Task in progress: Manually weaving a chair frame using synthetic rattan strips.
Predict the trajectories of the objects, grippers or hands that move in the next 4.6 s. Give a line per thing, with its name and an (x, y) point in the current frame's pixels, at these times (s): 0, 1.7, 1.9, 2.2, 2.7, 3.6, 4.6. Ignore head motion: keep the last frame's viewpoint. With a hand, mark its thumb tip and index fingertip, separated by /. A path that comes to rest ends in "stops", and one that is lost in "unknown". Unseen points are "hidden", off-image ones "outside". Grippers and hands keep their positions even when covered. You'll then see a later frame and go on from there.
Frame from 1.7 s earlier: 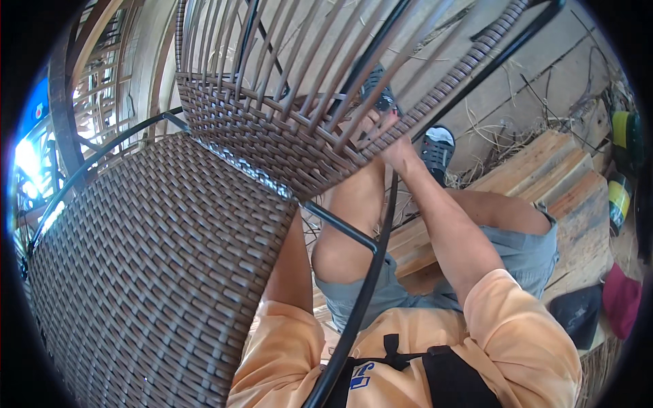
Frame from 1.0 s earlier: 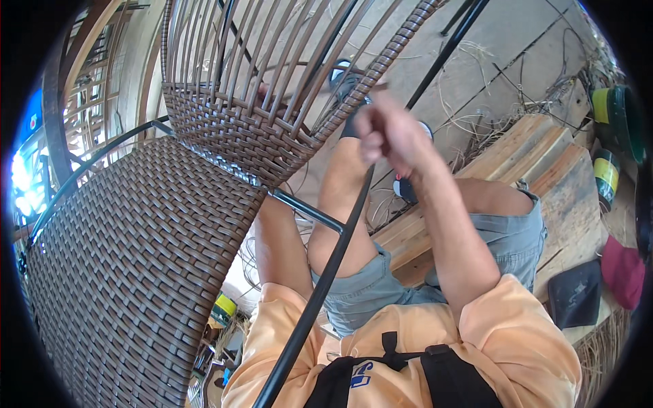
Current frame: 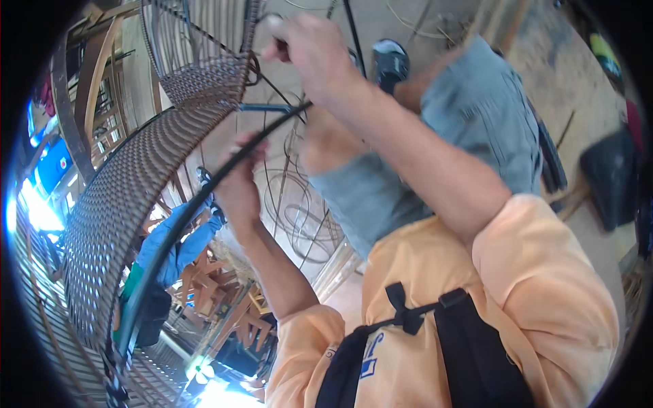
long brown synthetic rattan strip: (270, 76) (357, 35) (348, 36) (362, 40) (365, 53) (308, 18) (288, 30)
left hand: (244, 146)/(249, 132) (242, 61)/(252, 58) (232, 62)/(246, 65) (236, 67)/(260, 60) (236, 72)/(255, 71) (222, 71)/(230, 57) (230, 62)/(238, 56)
right hand: (278, 27)/(268, 49) outside outside (489, 2)/(476, 10) outside/(455, 0) outside outside/(351, 11)

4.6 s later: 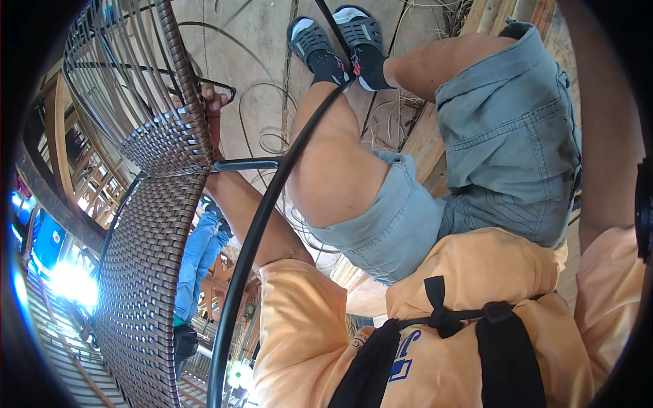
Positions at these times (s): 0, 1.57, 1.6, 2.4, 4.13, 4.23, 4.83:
brown woven rattan chair with black metal frame: (175, 173) (172, 174) (172, 175) (156, 195) (168, 164) (173, 179) (167, 175)
long brown synthetic rattan strip: (240, 46) (236, 36) (236, 37) (203, 99) hidden outside (187, 22)
left hand: (182, 101)/(190, 88) (289, 92)/(291, 90) (290, 94)/(291, 92) (199, 151)/(174, 127) (211, 72)/(191, 84) (212, 92)/(191, 103) (217, 87)/(187, 94)
right hand: outside/(332, 2) (223, 88)/(218, 80) (222, 91)/(217, 85) (207, 91)/(212, 105) unknown

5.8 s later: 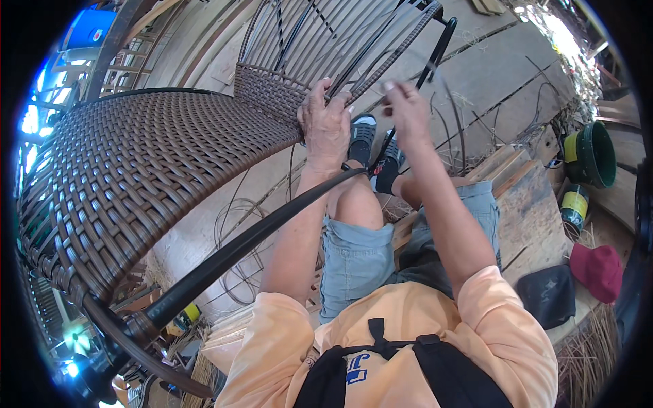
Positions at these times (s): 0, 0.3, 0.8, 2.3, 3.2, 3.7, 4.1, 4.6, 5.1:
long brown synthetic rattan strip: (444, 87) (407, 89) (380, 102) (411, 174) (405, 211) (385, 112) (377, 85) (467, 78) (463, 79)
left hand: (346, 112)/(348, 94) (346, 112)/(341, 94) (350, 112)/(327, 91) (342, 107)/(336, 97) (344, 100)/(337, 91) (327, 86)/(321, 91) (324, 84)/(317, 89) (359, 61)/(347, 61) (373, 68)/(365, 68)
right hand: (386, 81)/(387, 77) (350, 112)/(348, 107) (354, 107)/(358, 123) (382, 149)/(375, 149) (441, 296)/(438, 268) unknown

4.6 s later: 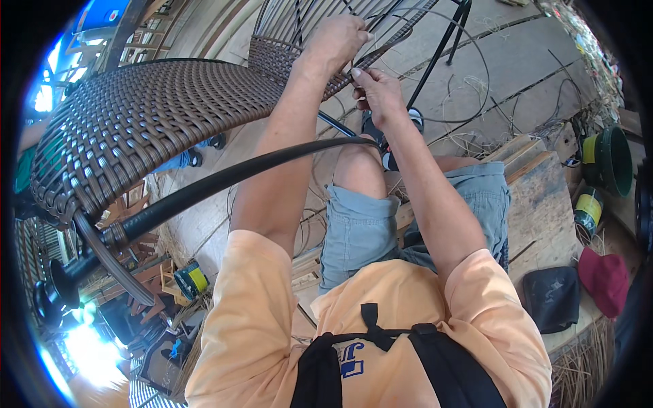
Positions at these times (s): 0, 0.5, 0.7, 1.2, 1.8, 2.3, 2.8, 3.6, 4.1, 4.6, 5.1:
long brown synthetic rattan strip: (480, 56) (476, 58) (479, 62) (460, 78) (460, 88) (472, 84) (451, 93) (459, 80) (467, 85) (469, 83) (484, 79)
left hand: (370, 35)/(359, 35) (384, 42)/(377, 42) (386, 40)/(378, 37) (379, 27)/(371, 22) (379, 40)/(380, 37) (370, 33)/(366, 20) (366, 38)/(357, 41) (358, 40)/(351, 35) (349, 40)/(338, 39) (337, 32)/(334, 36) (315, 57)/(305, 54)
right hand: (355, 70)/(352, 78) (354, 69)/(351, 79) (357, 67)/(354, 79) (359, 63)/(355, 77) (358, 66)/(352, 76) (353, 63)/(350, 73) (349, 64)/(345, 68) (350, 62)/(350, 59) (342, 62)/(344, 61) (340, 65)/(344, 71) (360, 83)/(357, 70)

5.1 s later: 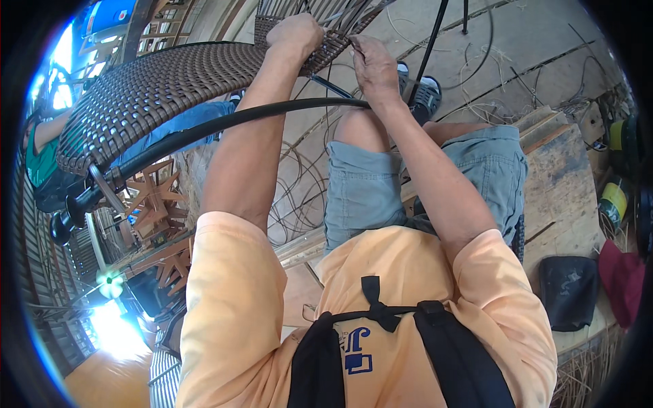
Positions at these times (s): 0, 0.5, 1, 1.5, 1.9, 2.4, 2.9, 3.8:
long brown synthetic rattan strip: (490, 41) (485, 32) (467, 28) (467, 33) (473, 32) (475, 26) (480, 26) (465, 47)
left hand: (315, 30)/(307, 28) (330, 16)/(320, 18) outside/(322, 0) (333, 36)/(332, 39) (333, 38)/(337, 41) (336, 40)/(334, 45) (343, 36)/(342, 40) (339, 34)/(333, 39)
right hand: (357, 50)/(353, 37) (357, 48)/(354, 36) (359, 50)/(353, 37) (352, 47)/(348, 37) (364, 37)/(354, 39) (360, 36)/(345, 37) (355, 33)/(340, 36) (354, 38)/(341, 39)

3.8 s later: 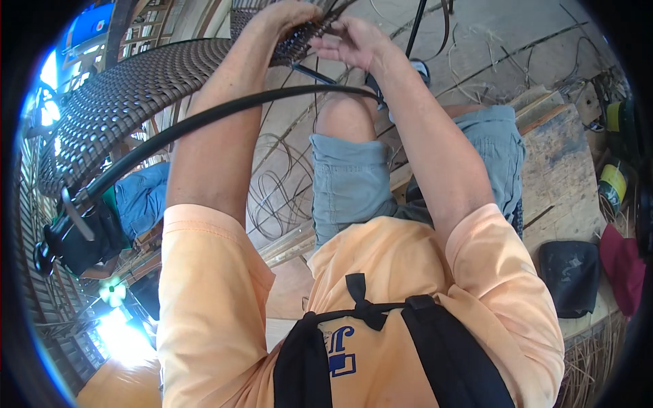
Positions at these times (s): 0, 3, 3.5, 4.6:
brown woven rattan chair with black metal frame: (250, 49) (282, 84) (319, 99) (320, 102)
long brown synthetic rattan strip: (447, 26) (407, 12) (335, 216) (197, 123)
left hand: (310, 23)/(306, 27) (321, 289)/(302, 275) (360, 295)/(351, 269) (186, 227)/(195, 210)
right hand: (327, 24)/(314, 27) (576, 254)/(577, 165) (403, 293)/(361, 269) (252, 65)/(254, 66)

